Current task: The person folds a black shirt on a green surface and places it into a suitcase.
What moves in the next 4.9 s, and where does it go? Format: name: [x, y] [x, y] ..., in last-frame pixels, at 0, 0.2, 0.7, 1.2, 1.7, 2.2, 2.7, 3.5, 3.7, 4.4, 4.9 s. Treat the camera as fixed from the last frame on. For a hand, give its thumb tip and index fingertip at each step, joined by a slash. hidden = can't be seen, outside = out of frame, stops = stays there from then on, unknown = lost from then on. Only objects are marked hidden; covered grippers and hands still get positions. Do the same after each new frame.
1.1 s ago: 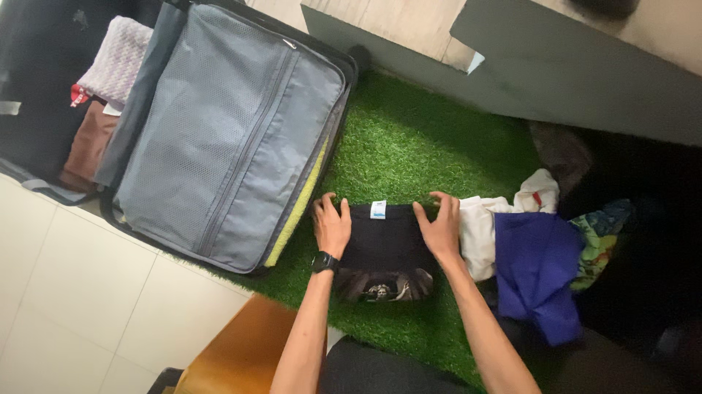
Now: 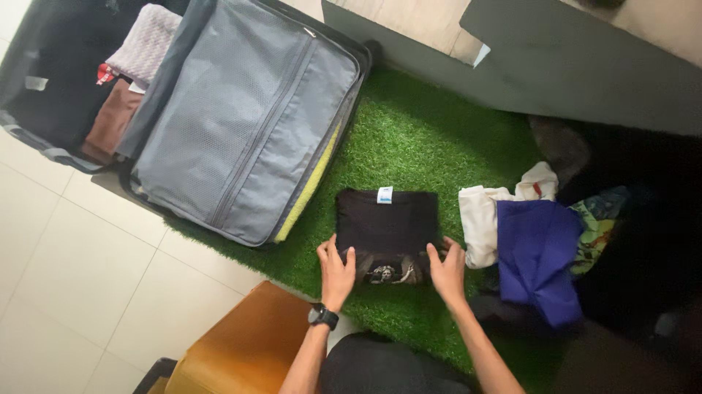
black printed T-shirt: [387, 235] [389, 235] [394, 244] [324, 242] [233, 214] [163, 175] [107, 120] [115, 126] [91, 122] [102, 124] [97, 119]
left hand: [351, 248]/[333, 234] [352, 242]/[339, 234] [349, 243]/[352, 243] [267, 249]/[285, 230] [166, 232]/[181, 204] [106, 208]/[120, 188] [64, 150]/[92, 149] [82, 152]/[73, 156] [59, 147]/[46, 137] [131, 169]/[112, 130] [122, 148]/[94, 117]
right hand: [429, 245]/[448, 237] [426, 243]/[443, 239] [436, 246]/[439, 240] [375, 241]/[374, 227] [276, 204]/[291, 187] [206, 152]/[216, 134] [131, 91]/[135, 80] [148, 90]/[150, 82] [129, 89]/[132, 74] [103, 106]/[99, 81] [107, 105]/[97, 80]

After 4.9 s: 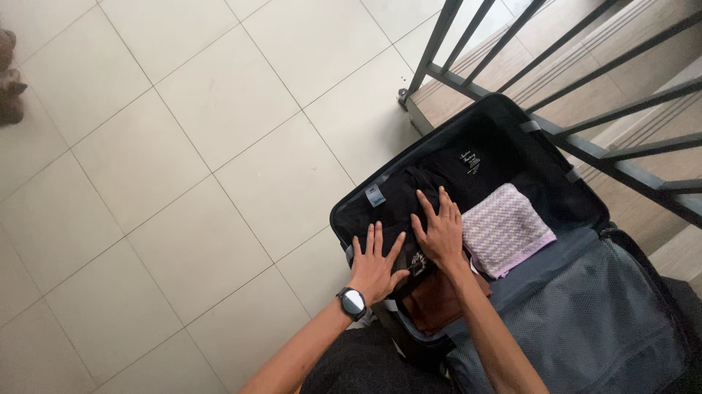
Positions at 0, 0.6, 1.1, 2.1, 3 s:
black printed T-shirt: [397, 227] [395, 230] [395, 230] [390, 220] [392, 212]
left hand: [411, 271]/[405, 231] [411, 276]/[409, 233] [407, 282]/[385, 220] [411, 270]/[413, 234] [403, 263]/[425, 248]
right hand: [413, 217]/[419, 191] [399, 211]/[389, 193] [415, 239]/[421, 213] [414, 248]/[418, 223] [418, 264]/[449, 233]

